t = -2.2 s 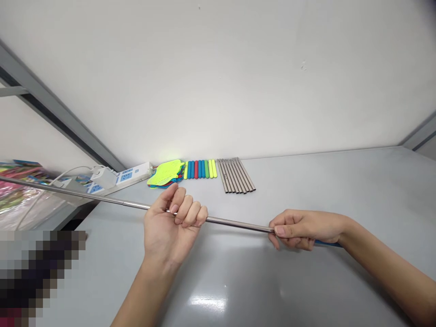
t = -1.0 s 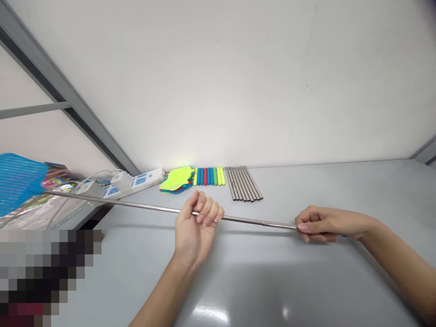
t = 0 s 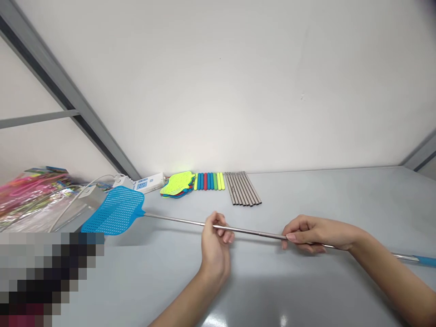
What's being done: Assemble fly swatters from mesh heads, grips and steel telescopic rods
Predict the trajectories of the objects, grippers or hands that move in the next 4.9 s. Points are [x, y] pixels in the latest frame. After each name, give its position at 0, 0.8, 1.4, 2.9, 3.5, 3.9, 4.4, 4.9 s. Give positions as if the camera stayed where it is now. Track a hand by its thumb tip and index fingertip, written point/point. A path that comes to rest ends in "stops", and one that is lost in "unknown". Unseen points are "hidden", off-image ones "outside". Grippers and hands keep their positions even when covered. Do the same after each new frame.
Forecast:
blue fly swatter with steel telescopic rod: [252, 232] [264, 242] [265, 238] [262, 238] [263, 243] stops
left hand: [220, 213]/[224, 226] [242, 223]/[253, 235] [228, 217]/[236, 230] [215, 219]/[223, 219] [218, 219]/[227, 219] [225, 226]/[231, 226] [231, 229]/[239, 230] [229, 224]/[238, 222]
right hand: [288, 239]/[285, 253] [277, 248]/[272, 259] [279, 242]/[284, 259] [275, 242]/[277, 257] [271, 241]/[283, 257] [269, 241]/[279, 260] [264, 240]/[270, 259] [267, 245]/[276, 254]

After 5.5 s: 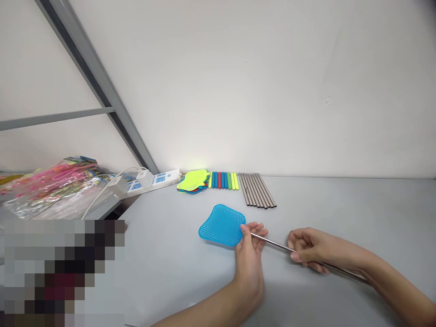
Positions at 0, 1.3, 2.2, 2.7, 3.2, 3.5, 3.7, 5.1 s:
blue fly swatter with steel telescopic rod: [281, 246] [279, 243] [281, 245] [283, 244] [286, 240] [285, 240] [288, 243] [289, 242]
left hand: [246, 224]/[255, 225] [251, 227]/[259, 225] [246, 225]/[256, 223] [250, 225]/[260, 226] [233, 215]/[243, 214] [235, 217]/[244, 217] [237, 218]/[249, 221] [236, 215]/[245, 219]
right hand: [291, 259]/[293, 255] [282, 239]/[290, 258] [289, 244]/[298, 259] [291, 243]/[302, 262] [297, 240]/[304, 255] [295, 239]/[309, 255] [300, 243]/[314, 259] [300, 241]/[310, 259]

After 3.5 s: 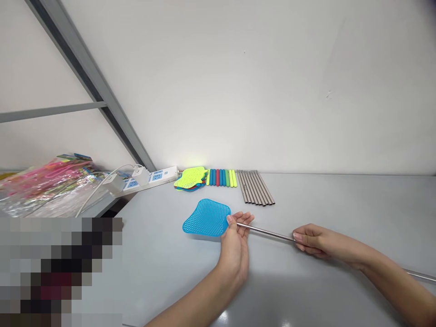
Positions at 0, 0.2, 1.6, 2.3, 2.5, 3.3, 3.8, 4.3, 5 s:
left hand: [232, 215]/[241, 214] [234, 215]/[245, 218] [233, 212]/[242, 216] [234, 217]/[240, 223] [233, 213]/[238, 218] [233, 215]/[238, 219] [225, 213]/[231, 214] [228, 214]/[233, 218] [217, 211]/[228, 211]

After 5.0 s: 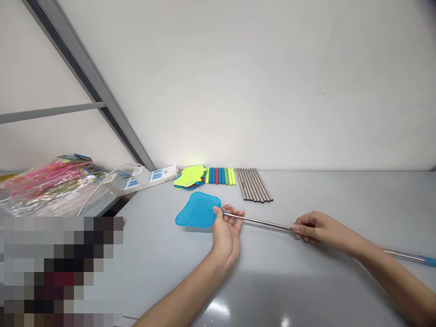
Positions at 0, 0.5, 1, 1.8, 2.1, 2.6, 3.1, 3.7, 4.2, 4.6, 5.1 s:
blue fly swatter with steel telescopic rod: [281, 226] [283, 238] [284, 229] [285, 231] [283, 227] [280, 226] [282, 237] [286, 227] [286, 236] [284, 233] [280, 226]
left hand: [217, 208]/[228, 208] [222, 213]/[235, 217] [220, 207]/[231, 209] [228, 209]/[233, 212] [226, 206]/[231, 206] [219, 207]/[216, 221] [222, 212]/[220, 229] [218, 205]/[214, 217] [221, 212]/[218, 228] [222, 209]/[218, 225] [219, 209]/[215, 224]
right hand: [294, 230]/[303, 242] [292, 235]/[305, 253] [298, 238]/[299, 239] [296, 231]/[305, 250] [297, 234]/[295, 238] [292, 231]/[303, 236] [294, 237]/[314, 254] [298, 234]/[306, 242] [298, 235]/[311, 254] [297, 233]/[300, 248] [293, 228]/[303, 243]

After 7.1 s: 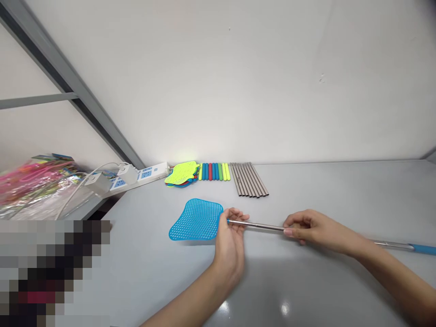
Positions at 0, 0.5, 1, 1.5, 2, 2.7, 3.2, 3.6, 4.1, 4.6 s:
blue fly swatter with steel telescopic rod: [276, 228] [275, 231] [279, 245] [278, 235] [277, 232] [282, 240] [286, 227] [286, 227] [285, 230] [280, 230]
left hand: [230, 211]/[233, 213] [223, 214]/[231, 208] [233, 216]/[245, 212] [219, 208]/[236, 202] [229, 215]/[241, 212] [249, 222]/[265, 228] [234, 210]/[243, 217] [236, 213]/[244, 218] [241, 216]/[254, 222] [236, 215]/[248, 219]
right hand: [286, 235]/[287, 240] [283, 232]/[291, 245] [287, 243]/[299, 264] [289, 248]/[296, 246] [283, 228]/[297, 246] [293, 238]/[294, 247] [300, 234]/[304, 236] [297, 234]/[303, 237] [292, 228]/[305, 243] [288, 238]/[296, 238]

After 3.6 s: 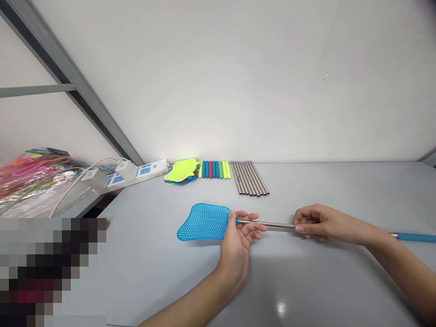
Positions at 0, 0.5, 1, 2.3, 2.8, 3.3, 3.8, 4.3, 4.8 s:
left hand: [237, 210]/[245, 216] [242, 214]/[255, 220] [237, 213]/[249, 217] [244, 214]/[259, 216] [233, 207]/[241, 209] [237, 204]/[245, 212] [242, 203]/[252, 209] [249, 205]/[257, 204] [225, 204]/[227, 220]
right hand: [298, 233]/[304, 236] [293, 227]/[306, 241] [289, 236]/[297, 237] [290, 230]/[305, 247] [298, 232]/[302, 237] [295, 219]/[306, 232] [300, 228]/[310, 244] [298, 224]/[296, 237] [296, 230]/[303, 239]

